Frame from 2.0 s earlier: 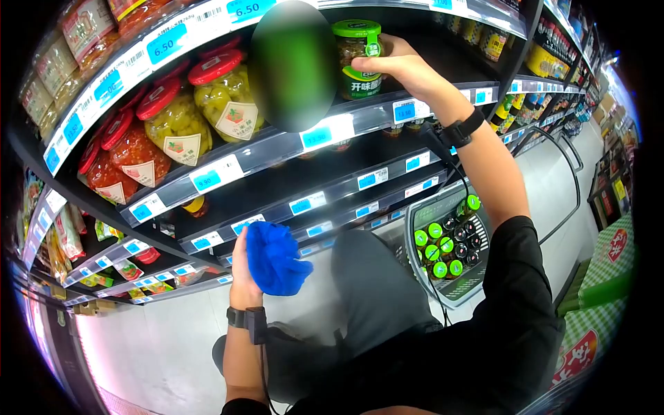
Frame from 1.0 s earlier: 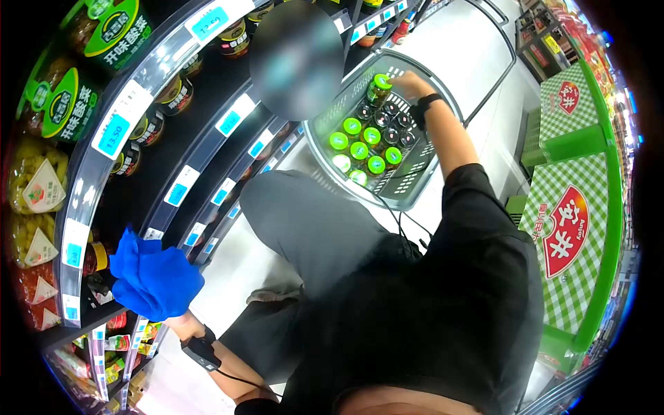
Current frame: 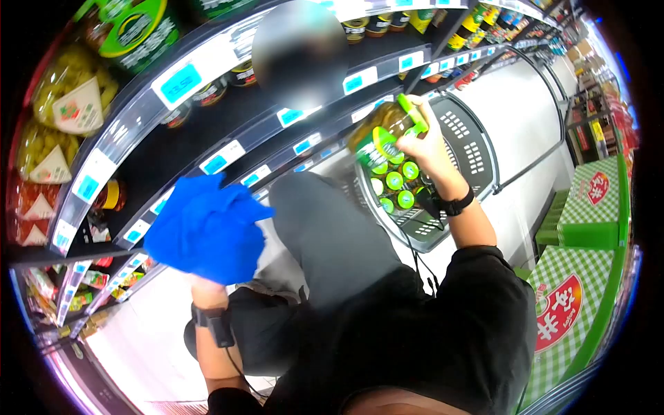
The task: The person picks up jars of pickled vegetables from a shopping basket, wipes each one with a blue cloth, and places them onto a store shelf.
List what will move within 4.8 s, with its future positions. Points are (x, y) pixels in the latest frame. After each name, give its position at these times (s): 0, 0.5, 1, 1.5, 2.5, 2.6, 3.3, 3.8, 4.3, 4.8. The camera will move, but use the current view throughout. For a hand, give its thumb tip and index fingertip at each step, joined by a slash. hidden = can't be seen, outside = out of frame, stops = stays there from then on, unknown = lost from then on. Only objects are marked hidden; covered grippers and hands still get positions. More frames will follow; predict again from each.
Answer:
blue cloth: (207, 230) (191, 237) (229, 266) (181, 256) (198, 254) (186, 252) (158, 233) (178, 239) (192, 233) (209, 236)
green-lidded pickle jar: (387, 131) (228, 199) (204, 221) (185, 216) (188, 204) (194, 200) (194, 207) (198, 207) (287, 137) outside
left hand: (187, 228)/(190, 203) (174, 236)/(186, 210) (170, 224)/(191, 199) (148, 235)/(162, 206) (163, 224)/(177, 205) (155, 226)/(168, 208) (141, 238)/(144, 219) (145, 229)/(161, 208) (155, 208)/(185, 216) (171, 205)/(202, 212)
right hand: (393, 144)/(402, 100) (210, 261)/(175, 196) (204, 260)/(148, 217) (184, 266)/(138, 209) (189, 262)/(159, 199) (185, 255)/(159, 195) (172, 222)/(151, 213) (187, 227)/(159, 201) (275, 193)/(239, 111) outside

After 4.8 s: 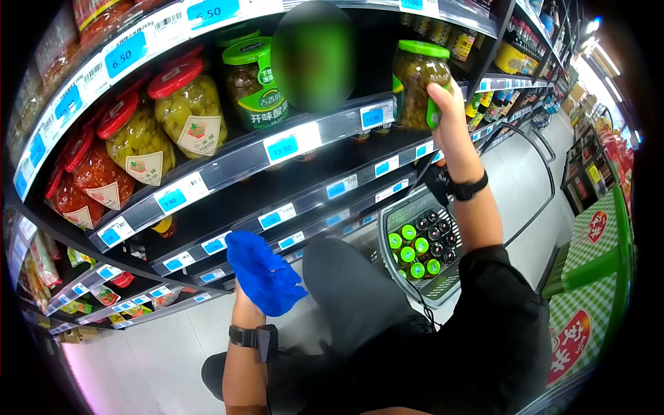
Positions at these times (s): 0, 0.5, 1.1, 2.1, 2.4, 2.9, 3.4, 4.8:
blue cloth: (264, 273) (264, 279) (261, 280) (260, 279) (260, 281) (256, 282) (261, 287) (347, 261)
green-lidded pickle jar: (420, 85) (383, 56) (371, 54) hidden hidden hidden hidden hidden
left hand: (234, 242)/(261, 252) (238, 254)/(262, 257) (234, 249)/(260, 257) (231, 253)/(259, 255) (233, 259)/(259, 261) (233, 260)/(253, 262) (237, 270)/(253, 266) (348, 233)/(354, 246)
right hand: (429, 84)/(420, 63) (393, 60)/(376, 35) (382, 76)/(378, 35) (316, 66)/(300, 36) (311, 64)/(294, 35) (316, 70)/(294, 34) (331, 65)/(306, 40) (366, 75)/(356, 75)

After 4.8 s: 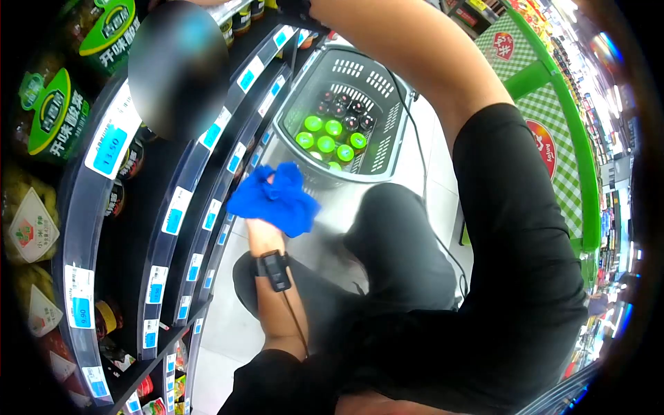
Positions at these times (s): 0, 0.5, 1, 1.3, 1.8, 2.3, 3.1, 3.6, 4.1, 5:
blue cloth: (274, 198) (316, 178) (338, 164) (344, 144) (351, 95) (321, 57) (291, 66) (302, 58) (328, 66) (349, 82)
grey shopping basket: (340, 114) (344, 113) (344, 115) (346, 104) (343, 100) (349, 96) (355, 87) stops
green-lidded pickle jar: hidden (329, 173) (329, 173) (329, 173) (329, 173) (329, 173) (342, 145) (350, 115) (348, 51) (353, 73)
left hand: (253, 171)/(269, 180) (308, 154)/(316, 161) (321, 150)/(323, 149) (329, 134)/(332, 134) (321, 74)/(330, 78) (305, 38)/(314, 34) (269, 58)/(287, 43) (292, 46)/(303, 40) (322, 49)/(334, 46) (340, 64)/(342, 59)
right hand: outside/(157, 4) (380, 56)/(382, 50) (389, 70)/(379, 64) (389, 58)/(378, 55) (387, 45)/(377, 41) (376, 43)/(369, 39) (344, 145)/(341, 145) (365, 112)/(344, 105) (361, 58)/(347, 28) (364, 81)/(355, 54)

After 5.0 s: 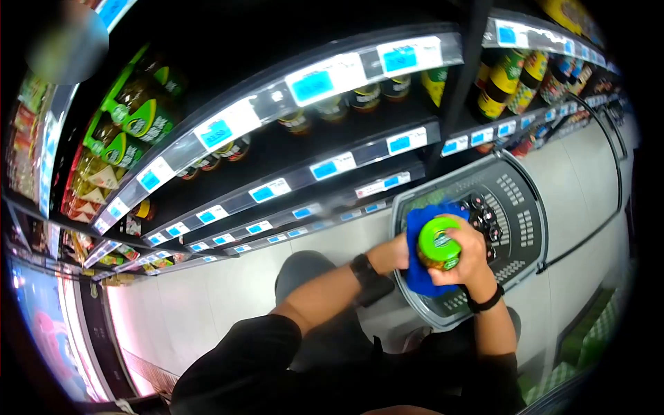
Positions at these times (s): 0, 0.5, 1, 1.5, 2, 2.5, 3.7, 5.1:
blue cloth: (423, 249) (402, 216) (407, 215) (413, 215) (420, 211) (412, 223) (400, 227) (388, 213)
green-lidded pickle jar: (441, 242) (403, 223) (394, 240) (391, 238) (389, 242) (390, 252) (561, 164) (173, 65)
left hand: (430, 223)/(449, 216) (417, 203)/(433, 209) (413, 217)/(429, 219) (417, 215)/(432, 217) (419, 211)/(433, 214) (423, 217)/(438, 224) (402, 197)/(411, 215) (388, 179)/(400, 197)
right hand: (429, 266)/(445, 231) (421, 253)/(452, 212) (418, 268)/(446, 229) (417, 266)/(446, 231) (413, 256)/(438, 229) (423, 270)/(431, 234) (567, 193)/(585, 127) (124, 83)/(150, 46)

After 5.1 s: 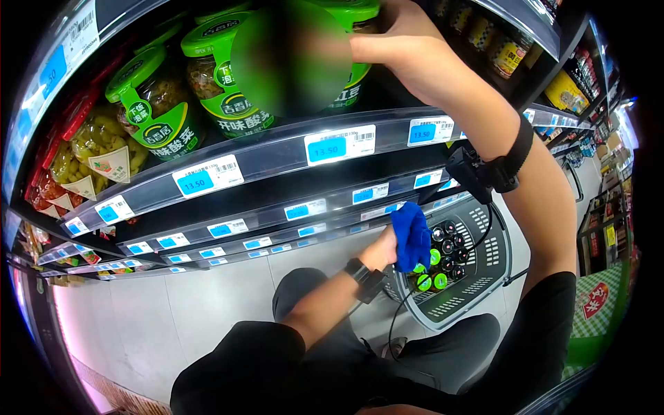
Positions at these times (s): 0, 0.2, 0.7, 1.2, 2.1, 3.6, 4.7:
blue cloth: (411, 237) (411, 238) (401, 220) (409, 227) (415, 219) (425, 241) (429, 248)
green-lidded pickle jar: (337, 54) (324, 59) (320, 65) stops
green-lidded pickle jar: (419, 264) (419, 264) (419, 264) (418, 263) (445, 249) (430, 261) (439, 270)
left hand: (414, 208)/(422, 224) (410, 208)/(420, 222) (398, 199)/(419, 203) (396, 200)/(422, 199) (423, 205)/(428, 204) (429, 233)/(441, 242) (436, 239)/(444, 245)
right hand: (326, 42)/(315, 10) (330, 47)/(304, 22) (510, 165)/(494, 168) (420, 276)/(413, 259) (454, 262)/(459, 233) (444, 276)/(448, 257) (445, 276)/(466, 247)

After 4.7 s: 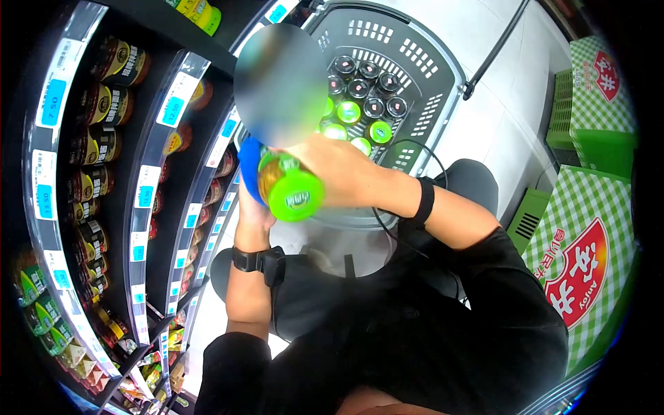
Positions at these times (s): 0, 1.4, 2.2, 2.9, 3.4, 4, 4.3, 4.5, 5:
blue cloth: (252, 168) (296, 212) (232, 205) (213, 205) (204, 201) (212, 197) (214, 197) (203, 201) (205, 194)
green-lidded pickle jar: (288, 185) (254, 211) hidden hidden hidden hidden hidden hidden hidden
left hand: (251, 149)/(282, 137) (264, 151)/(300, 158) (196, 162)/(218, 171) (178, 170)/(195, 174) (170, 171)/(181, 172) (178, 170)/(190, 167) (179, 170)/(191, 168) (168, 176)/(185, 172) (173, 169)/(185, 168)
right hand: (292, 197)/(275, 142) (310, 238)/(259, 126) unknown

